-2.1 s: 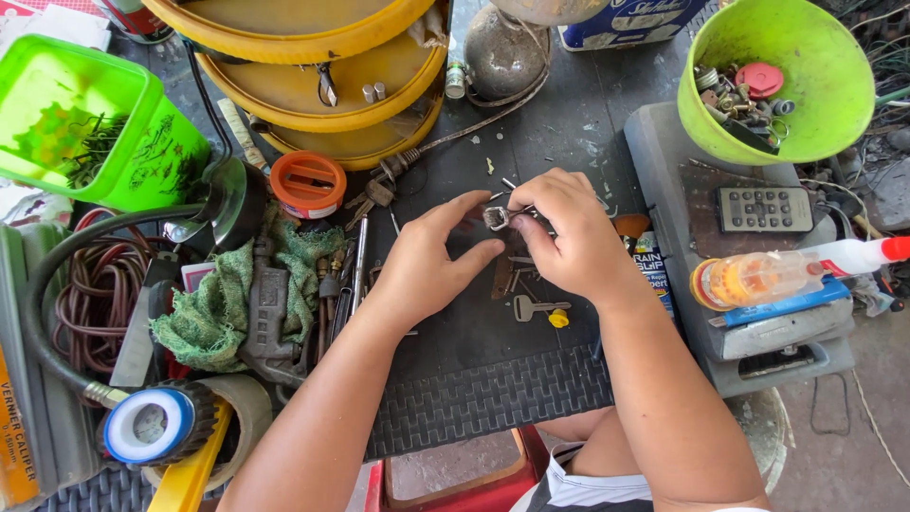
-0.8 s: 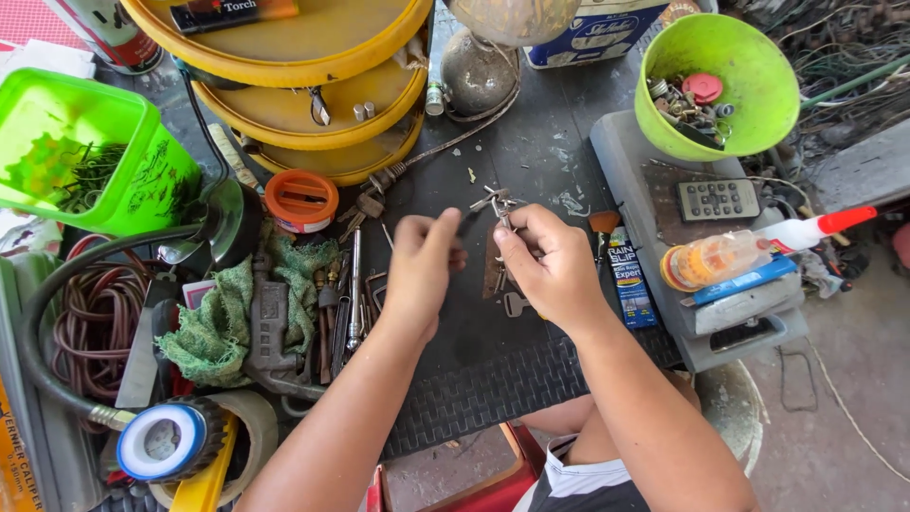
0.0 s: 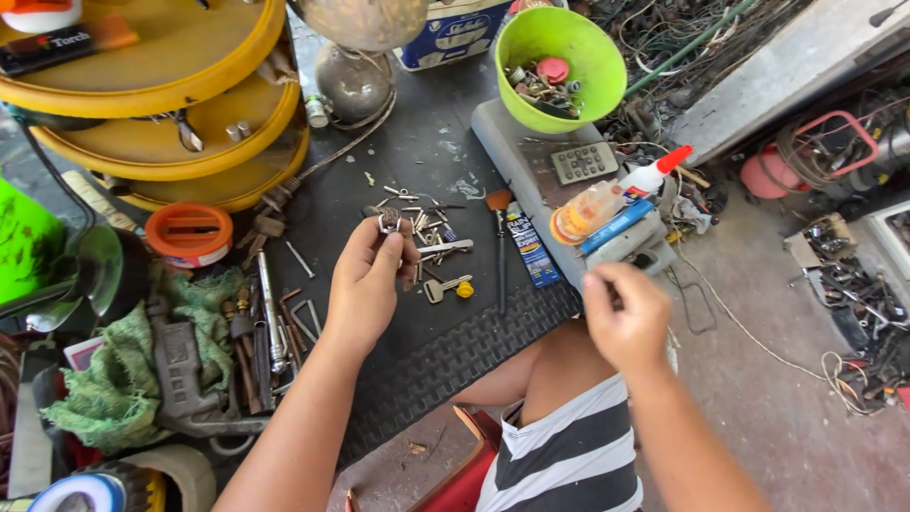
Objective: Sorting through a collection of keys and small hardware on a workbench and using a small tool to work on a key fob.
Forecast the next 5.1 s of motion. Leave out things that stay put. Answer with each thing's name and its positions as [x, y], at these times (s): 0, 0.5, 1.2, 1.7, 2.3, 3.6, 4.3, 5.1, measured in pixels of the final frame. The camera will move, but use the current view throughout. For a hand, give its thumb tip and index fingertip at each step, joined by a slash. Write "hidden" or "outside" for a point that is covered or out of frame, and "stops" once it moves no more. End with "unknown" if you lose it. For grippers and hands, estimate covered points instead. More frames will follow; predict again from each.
dark leather strap with metal clasp (key fob): [390, 222] [411, 234] [423, 244] [429, 349] [419, 364] stops
small blue-handled cutter: [616, 226] [616, 226] [668, 265] [514, 384] [479, 383] [458, 394] [429, 413] [431, 421]
left hand: [392, 234]/[409, 228] [408, 248]/[426, 237] [427, 260]/[437, 254] [407, 368]/[413, 360] [403, 382]/[400, 374] [401, 390]/[396, 396] stops
right hand: [590, 274]/[589, 276] [647, 222]/[619, 214] [707, 291]/[693, 274] [528, 405]/[516, 418] [499, 403]/[485, 394] [467, 403]/[471, 387] [454, 421]/[424, 390] [461, 434]/[430, 400]

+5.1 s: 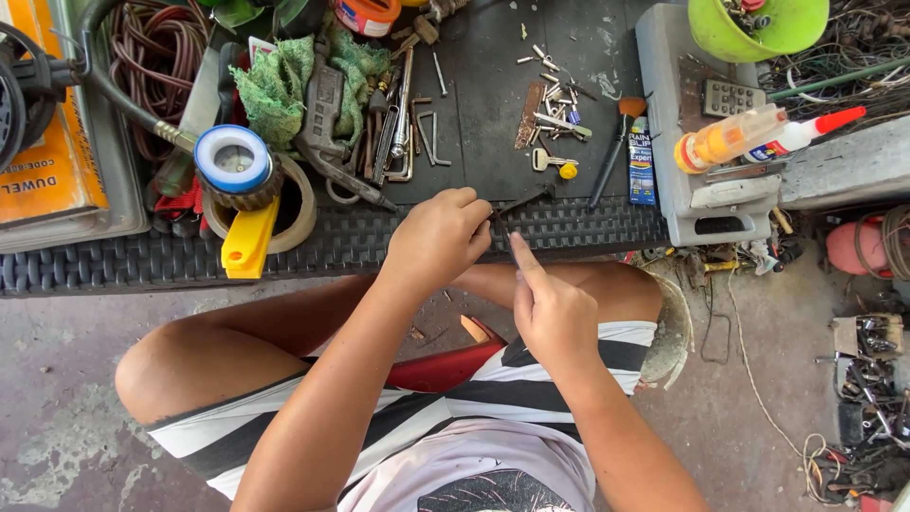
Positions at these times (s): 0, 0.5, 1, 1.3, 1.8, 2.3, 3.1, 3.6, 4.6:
small blue-handled cutter: [515, 247] [515, 242] [512, 240] [511, 247] [510, 242] [502, 234] [502, 237] stops
right hand: [527, 276]/[514, 236] [528, 271]/[514, 232] [523, 268]/[510, 226] [524, 276]/[511, 235] [521, 271]/[508, 230] [513, 258]/[499, 218] [513, 267]/[500, 225] stops

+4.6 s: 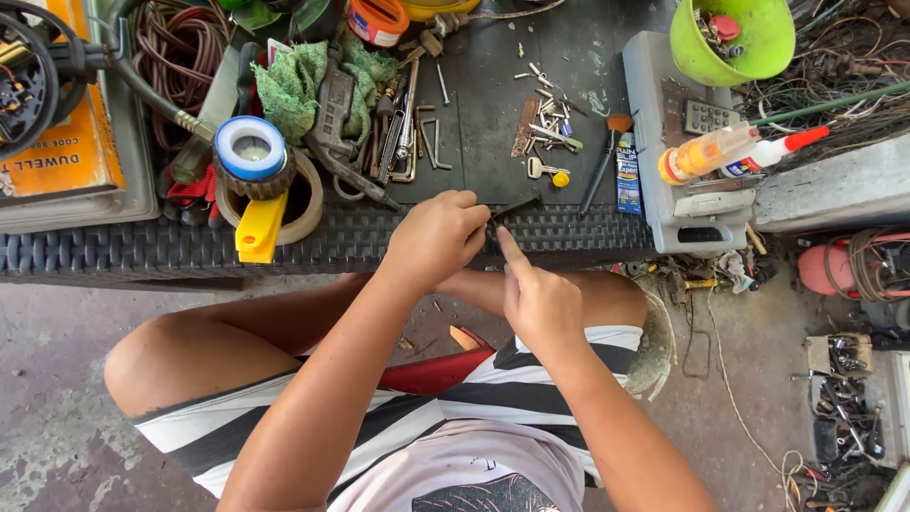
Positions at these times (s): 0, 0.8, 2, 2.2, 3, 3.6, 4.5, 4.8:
small blue-handled cutter: [502, 240] [499, 235] [498, 235] [501, 240] [497, 235] [501, 247] [503, 251] [510, 258]
right hand: [513, 269]/[500, 231] [508, 263]/[496, 222] [506, 262]/[496, 221] [510, 270]/[500, 228] [507, 261]/[495, 219] [513, 281]/[499, 237] [514, 282]/[500, 241] [526, 292]/[512, 254]

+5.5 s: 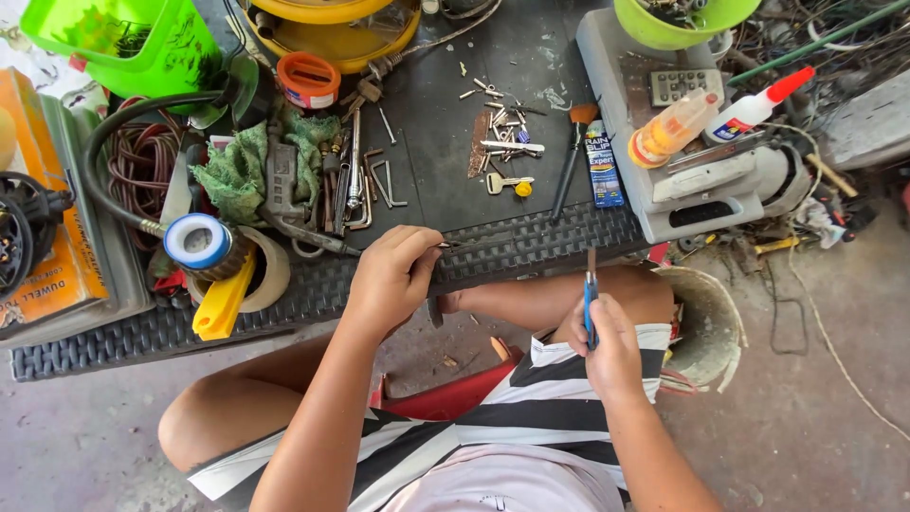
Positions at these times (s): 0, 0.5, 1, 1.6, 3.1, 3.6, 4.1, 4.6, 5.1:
dark leather strap with metal clasp (key fob): [448, 246] [464, 246] stops
small blue-handled cutter: [590, 300] [494, 293] [488, 283] [478, 273] [471, 273] [475, 278] [467, 268] [470, 271] [475, 280]
left hand: [431, 246]/[443, 236] [445, 256]/[447, 256] [447, 259]/[450, 265] [451, 278]/[453, 271] stops
right hand: [595, 299]/[577, 307] [509, 312]/[493, 282] [508, 308]/[486, 276] [497, 298]/[476, 269] [491, 305]/[469, 266] [494, 310]/[474, 277] [484, 296]/[465, 259] [486, 300]/[466, 265] [495, 310]/[474, 277]

